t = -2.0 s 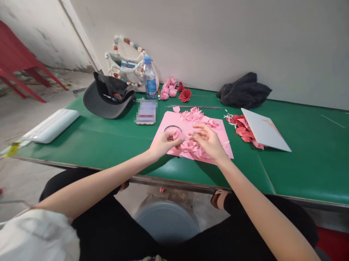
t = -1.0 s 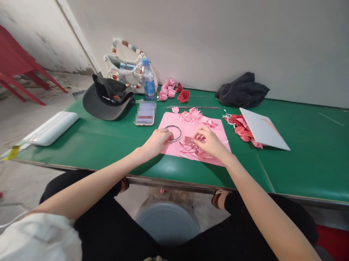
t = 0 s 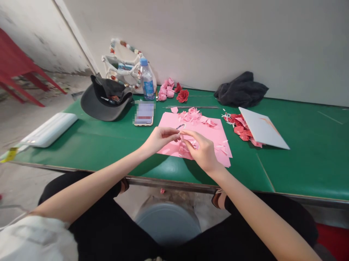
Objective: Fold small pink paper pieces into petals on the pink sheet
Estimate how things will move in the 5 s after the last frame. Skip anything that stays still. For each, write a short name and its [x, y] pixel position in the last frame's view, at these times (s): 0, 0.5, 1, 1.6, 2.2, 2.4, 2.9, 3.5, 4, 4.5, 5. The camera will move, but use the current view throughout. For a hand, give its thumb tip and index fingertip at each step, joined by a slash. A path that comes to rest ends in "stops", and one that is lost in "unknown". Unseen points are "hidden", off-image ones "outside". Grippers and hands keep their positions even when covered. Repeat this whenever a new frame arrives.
thin roll of tape: [179, 131] [178, 131] [165, 130] [164, 130] [164, 130] [164, 130] [164, 130] [164, 130] [165, 131] [177, 132] [177, 131]
left hand: [182, 137]/[183, 135] [179, 138]/[185, 137] [172, 137]/[174, 136] [181, 138]/[180, 142] [184, 141]/[183, 143] [183, 141]/[183, 143] [183, 142]/[183, 143] [184, 141]/[183, 143] [165, 138]/[167, 140] [182, 137]/[183, 135] [182, 134]/[183, 132]
right hand: [186, 141]/[180, 132] [189, 140]/[184, 139] [182, 141]/[173, 126] [186, 133]/[188, 113] [182, 140]/[185, 127] [183, 139]/[185, 128] [183, 138]/[185, 129] [184, 136]/[183, 127] [191, 142]/[189, 134] [187, 134]/[183, 127] [185, 136]/[179, 127]

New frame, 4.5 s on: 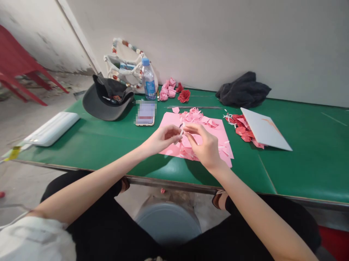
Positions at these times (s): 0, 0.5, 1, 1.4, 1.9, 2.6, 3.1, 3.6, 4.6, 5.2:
thin roll of tape: [179, 133] [179, 131] [176, 131] [183, 144] [179, 131] [165, 132] stops
left hand: [184, 138]/[184, 136] [184, 135]/[184, 132] [184, 135]/[184, 132] [186, 139]/[187, 142] [182, 135]/[182, 137] [176, 139]/[173, 141] [183, 138]/[185, 125] [184, 139]/[186, 130] unknown
right hand: [188, 134]/[184, 128] [186, 136]/[181, 128] [187, 135]/[184, 127] [193, 133]/[192, 125] [189, 136]/[188, 131] [216, 119]/[220, 105] [206, 122]/[215, 105] [187, 139]/[191, 124] [191, 136]/[198, 122] [190, 137]/[195, 129]

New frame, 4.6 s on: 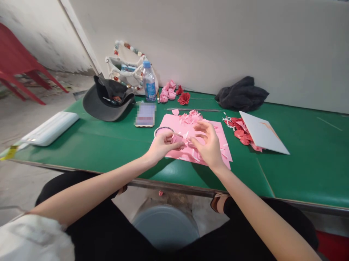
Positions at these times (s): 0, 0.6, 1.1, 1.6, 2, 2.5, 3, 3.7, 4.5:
thin roll of tape: [164, 134] [164, 134] [164, 134] [164, 134] [164, 134] [166, 134] [179, 133] [185, 138] [168, 135]
right hand: [191, 138]/[198, 125] [189, 139]/[194, 131] [189, 139]/[194, 132] [187, 140]/[195, 132] [190, 140]/[196, 126] [194, 145]/[191, 139] [192, 140]/[188, 129] [189, 141]/[193, 132] [189, 148]/[178, 139]

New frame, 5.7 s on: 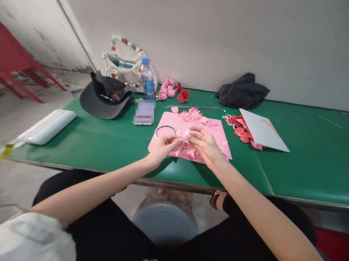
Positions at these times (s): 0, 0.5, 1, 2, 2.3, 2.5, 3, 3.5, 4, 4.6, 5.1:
thin roll of tape: [166, 133] [166, 133] [166, 133] [166, 133] [166, 133] [166, 133] [166, 133] [166, 132] [177, 129] [178, 130] [181, 129]
left hand: [185, 140]/[187, 141] [184, 139]/[188, 137] [185, 140]/[189, 137] [185, 143]/[188, 140] [184, 141]/[187, 141] [184, 140]/[187, 141] [182, 141]/[182, 142] [170, 137]/[170, 139] [183, 136]/[183, 134] [185, 139]/[185, 137] [182, 139]/[187, 139]
right hand: [188, 137]/[191, 129] [187, 135]/[192, 132] [187, 136]/[193, 133] [187, 137]/[193, 137] [187, 139]/[191, 140] [186, 138]/[191, 131] [194, 134]/[197, 129] [200, 137]/[198, 123] [200, 133]/[198, 125] [190, 139]/[185, 124] [190, 138]/[189, 124]

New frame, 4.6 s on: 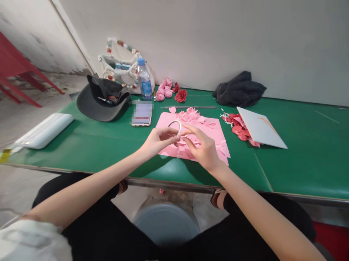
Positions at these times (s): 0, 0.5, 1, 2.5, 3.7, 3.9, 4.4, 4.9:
thin roll of tape: [174, 130] [177, 130] [175, 127] [164, 132] stops
left hand: [182, 139]/[182, 137] [179, 139]/[184, 139] [176, 139]/[182, 138] [181, 136]/[185, 138] [183, 144]/[184, 147] stops
right hand: [187, 139]/[181, 124] [187, 138]/[185, 124] [185, 140]/[176, 137] [187, 137]/[177, 125] [184, 140]/[187, 128] [184, 140]/[187, 128] [183, 140]/[187, 129] [184, 138]/[187, 121]

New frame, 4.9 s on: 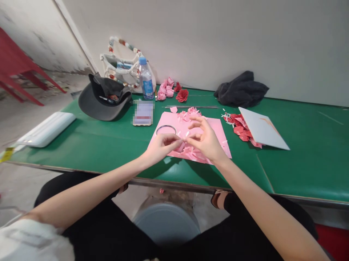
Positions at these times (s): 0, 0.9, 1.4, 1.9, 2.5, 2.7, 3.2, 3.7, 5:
thin roll of tape: [166, 133] [176, 129] [181, 133] [165, 119] [165, 133] stops
small pink paper petal: hidden hidden hidden hidden hidden hidden [182, 141] [175, 134] [176, 138]
left hand: [185, 142]/[185, 147] [180, 135]/[182, 133] [182, 139]/[183, 141] [170, 125]/[172, 124] [171, 141]/[171, 142] [172, 138]/[172, 139] [186, 148]/[187, 143] [180, 140]/[181, 137] [185, 142]/[183, 144]
right hand: [185, 139]/[189, 121] [187, 137]/[179, 124] [187, 137]/[185, 127] [188, 143]/[181, 149] [197, 138]/[192, 123] [197, 143]/[190, 126] [191, 137]/[188, 114] [179, 141]/[188, 118] [184, 137]/[190, 120]

